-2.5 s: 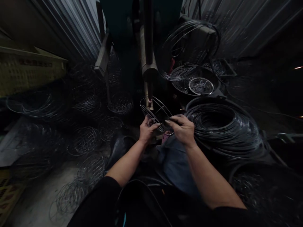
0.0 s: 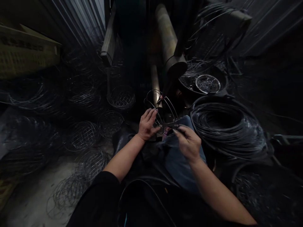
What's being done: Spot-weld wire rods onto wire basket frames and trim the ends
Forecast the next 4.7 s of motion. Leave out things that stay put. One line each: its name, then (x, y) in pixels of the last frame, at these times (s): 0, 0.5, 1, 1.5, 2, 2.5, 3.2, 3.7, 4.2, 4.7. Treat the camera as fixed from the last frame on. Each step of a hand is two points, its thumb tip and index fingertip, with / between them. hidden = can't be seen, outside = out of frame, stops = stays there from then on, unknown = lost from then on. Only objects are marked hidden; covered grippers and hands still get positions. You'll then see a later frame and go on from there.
left hand: (161, 128)/(158, 114) (160, 118)/(152, 103) (162, 118)/(154, 105) (159, 109)/(152, 103) (160, 114)/(155, 107) (153, 106)/(152, 108) (159, 123)/(160, 114) (161, 123)/(156, 111) (160, 119)/(156, 110) (162, 118)/(157, 107)
right hand: (175, 131)/(175, 129) (168, 110)/(166, 111) (175, 124)/(174, 123) (170, 109)/(167, 110) (179, 127)/(179, 124) (168, 111)/(165, 111) (178, 129)/(178, 127) (172, 112)/(169, 114) (168, 107)/(166, 109) (167, 106)/(165, 108)

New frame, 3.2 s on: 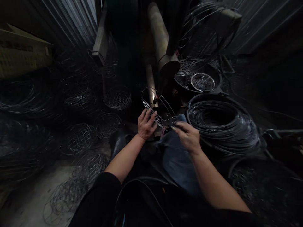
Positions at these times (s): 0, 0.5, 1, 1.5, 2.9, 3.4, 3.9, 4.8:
left hand: (156, 123)/(156, 114) (158, 123)/(152, 111) (157, 119)/(152, 110) (158, 118)/(153, 107) unknown
right hand: (174, 128)/(174, 126) (167, 112)/(165, 114) (164, 107)/(162, 109) (163, 106)/(160, 108) (168, 114)/(168, 111) (165, 114)/(165, 113) (161, 104)/(165, 106) (160, 100)/(164, 104)

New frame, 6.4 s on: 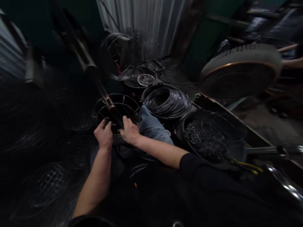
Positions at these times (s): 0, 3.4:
round wire basket frame: (117, 117) (56, 175)
left hand: (113, 120)/(111, 117) (38, 202)/(37, 206)
right hand: (122, 129)/(124, 116) (132, 129)/(136, 116)

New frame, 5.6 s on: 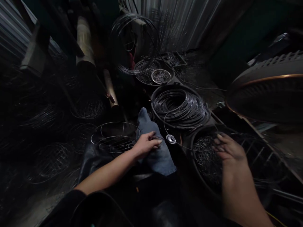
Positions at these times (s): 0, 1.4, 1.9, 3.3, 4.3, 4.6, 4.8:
round wire basket frame: (115, 137) (115, 137) (133, 140) (122, 114) (120, 108) stops
handful of short wire rods: (217, 141) (210, 139) hidden hidden hidden hidden hidden
left hand: (162, 140)/(156, 130) (143, 130)/(139, 115) (99, 144)/(104, 137) (107, 120)/(99, 106) (105, 113)/(98, 102) stops
right hand: (215, 135)/(218, 135) (206, 130)/(204, 123) (142, 133)/(139, 124) (119, 105)/(125, 106) (117, 99)/(123, 100) (117, 97)/(123, 98) (118, 97)/(123, 98)

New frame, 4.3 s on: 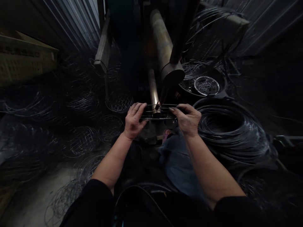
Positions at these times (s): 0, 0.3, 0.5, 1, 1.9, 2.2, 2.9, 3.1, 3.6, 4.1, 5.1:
left hand: (149, 118)/(146, 104) (150, 116)/(146, 102) (150, 116)/(146, 102) (151, 127)/(148, 117) (160, 127)/(156, 116) (160, 126)/(155, 115) (159, 125)/(150, 112) (159, 123)/(150, 110) (161, 125)/(152, 112) (157, 120)/(152, 111) (153, 113)/(152, 116)
right hand: (170, 107)/(175, 109) (171, 105)/(175, 107) (171, 105)/(175, 107) (181, 114)/(183, 109) (169, 117)/(169, 119) (168, 115)/(168, 117) (170, 118)/(167, 119) (168, 114)/(166, 116) (175, 132)/(175, 129) (166, 115)/(164, 116) (169, 117)/(166, 118)

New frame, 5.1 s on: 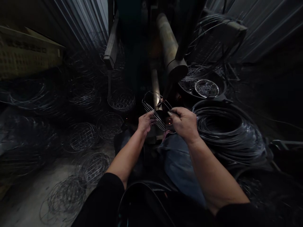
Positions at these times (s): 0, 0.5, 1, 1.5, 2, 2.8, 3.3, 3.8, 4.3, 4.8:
left hand: (155, 110)/(154, 113) (161, 127)/(161, 117) (161, 125)/(157, 113) (163, 124)/(159, 112) (161, 119)/(153, 107) (158, 115)/(152, 108) (163, 118)/(159, 112) (155, 115)/(153, 115) stops
right hand: (170, 112)/(168, 114) (180, 132)/(180, 131) (173, 114)/(168, 114) (176, 119)/(177, 118) (173, 112)/(169, 113) (173, 113)/(169, 113) (176, 119)/(177, 116) (173, 116)/(169, 116) (167, 108)/(168, 112) (168, 105)/(168, 110)

